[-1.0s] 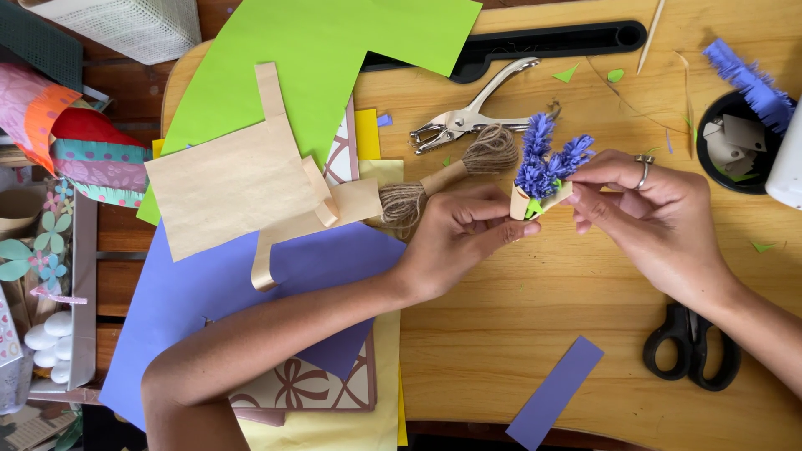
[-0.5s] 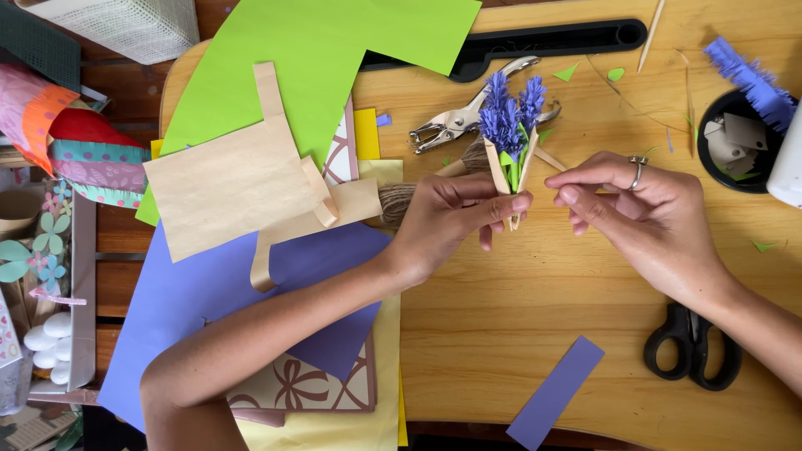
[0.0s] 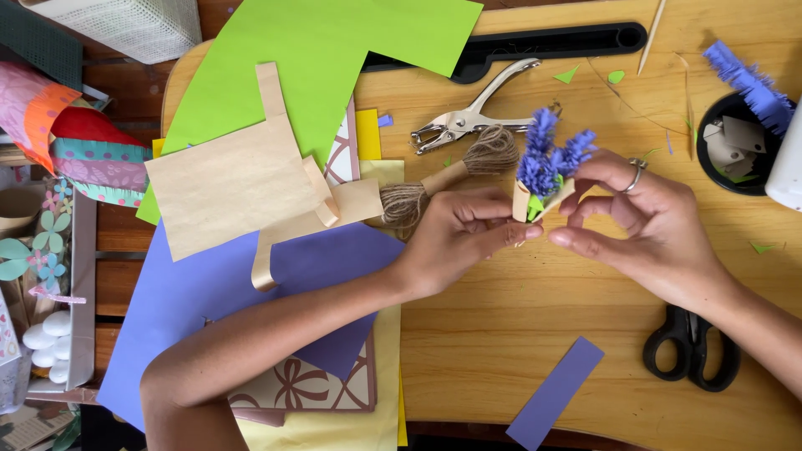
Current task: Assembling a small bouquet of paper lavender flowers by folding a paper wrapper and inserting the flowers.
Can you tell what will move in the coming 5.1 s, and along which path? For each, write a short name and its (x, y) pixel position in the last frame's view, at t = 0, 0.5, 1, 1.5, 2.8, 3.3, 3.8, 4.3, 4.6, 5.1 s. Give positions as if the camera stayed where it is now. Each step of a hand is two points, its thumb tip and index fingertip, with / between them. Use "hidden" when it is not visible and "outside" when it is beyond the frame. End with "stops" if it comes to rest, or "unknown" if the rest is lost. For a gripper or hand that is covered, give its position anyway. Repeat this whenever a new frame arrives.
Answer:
bunch of purple paper lavender flowers: (548, 163) (578, 207) (574, 197) (614, 182) (456, 252) (444, 260) (435, 257) (420, 261) (420, 262) (511, 219)
small folded tan paper wrapper: (531, 205) (548, 231) (547, 227) (573, 220) (448, 288) (438, 298) (432, 289) (426, 293) (425, 293) (503, 258)
white and mauve bow-patterned paper: (313, 378) (313, 378) (313, 378) (313, 378) (376, 372) (371, 379) (382, 377) (388, 371) (389, 370) (402, 360)
left hand: (533, 234)/(541, 222) (542, 259)/(548, 258) (534, 249)/(538, 261) (492, 314)/(497, 248) (411, 330)/(411, 319) (404, 333)/(401, 326) (412, 344)/(410, 307) (412, 328)/(411, 309) (414, 328)/(412, 308) (475, 343)/(459, 269)
right hand: (558, 239)/(557, 177) (574, 253)/(564, 188) (538, 256)/(535, 229) (563, 248)/(564, 216) (447, 318)/(437, 298) (442, 334)/(435, 308) (436, 321)/(425, 293) (428, 317)/(424, 299) (427, 317)/(419, 298) (493, 282)/(496, 268)

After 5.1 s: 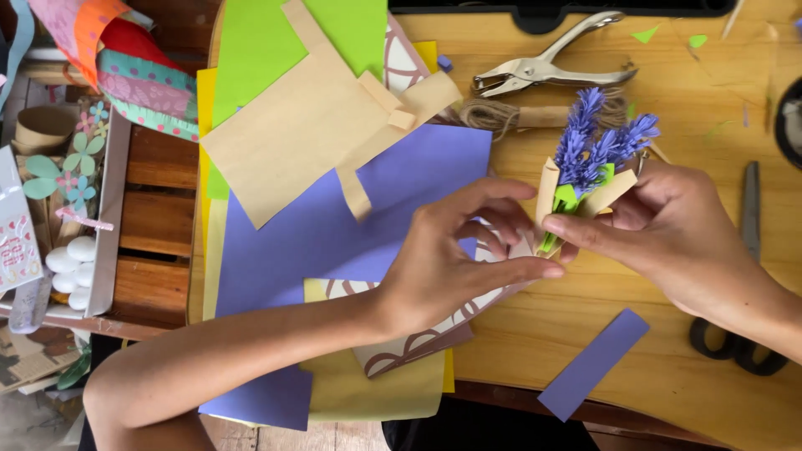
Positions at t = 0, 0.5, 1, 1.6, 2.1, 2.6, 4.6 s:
bunch of purple paper lavender flowers: (585, 160) (610, 131) (586, 141) (593, 128) (623, 123) (606, 213) (597, 209)
small folded tan paper wrapper: (570, 203) (618, 185) (617, 182) (604, 165) (592, 143) (528, 103) hidden
left hand: (549, 274)/(532, 200) (604, 206)/(599, 175) (646, 213)/(636, 208) (642, 207)/(643, 202) (602, 174)/(611, 173) (525, 129)/(532, 125) outside
right hand: (556, 227)/(559, 214) (629, 206)/(609, 193) (646, 181)/(634, 184) (614, 181)/(631, 148) (637, 173)/(650, 153) (637, 248)/(632, 213) unknown

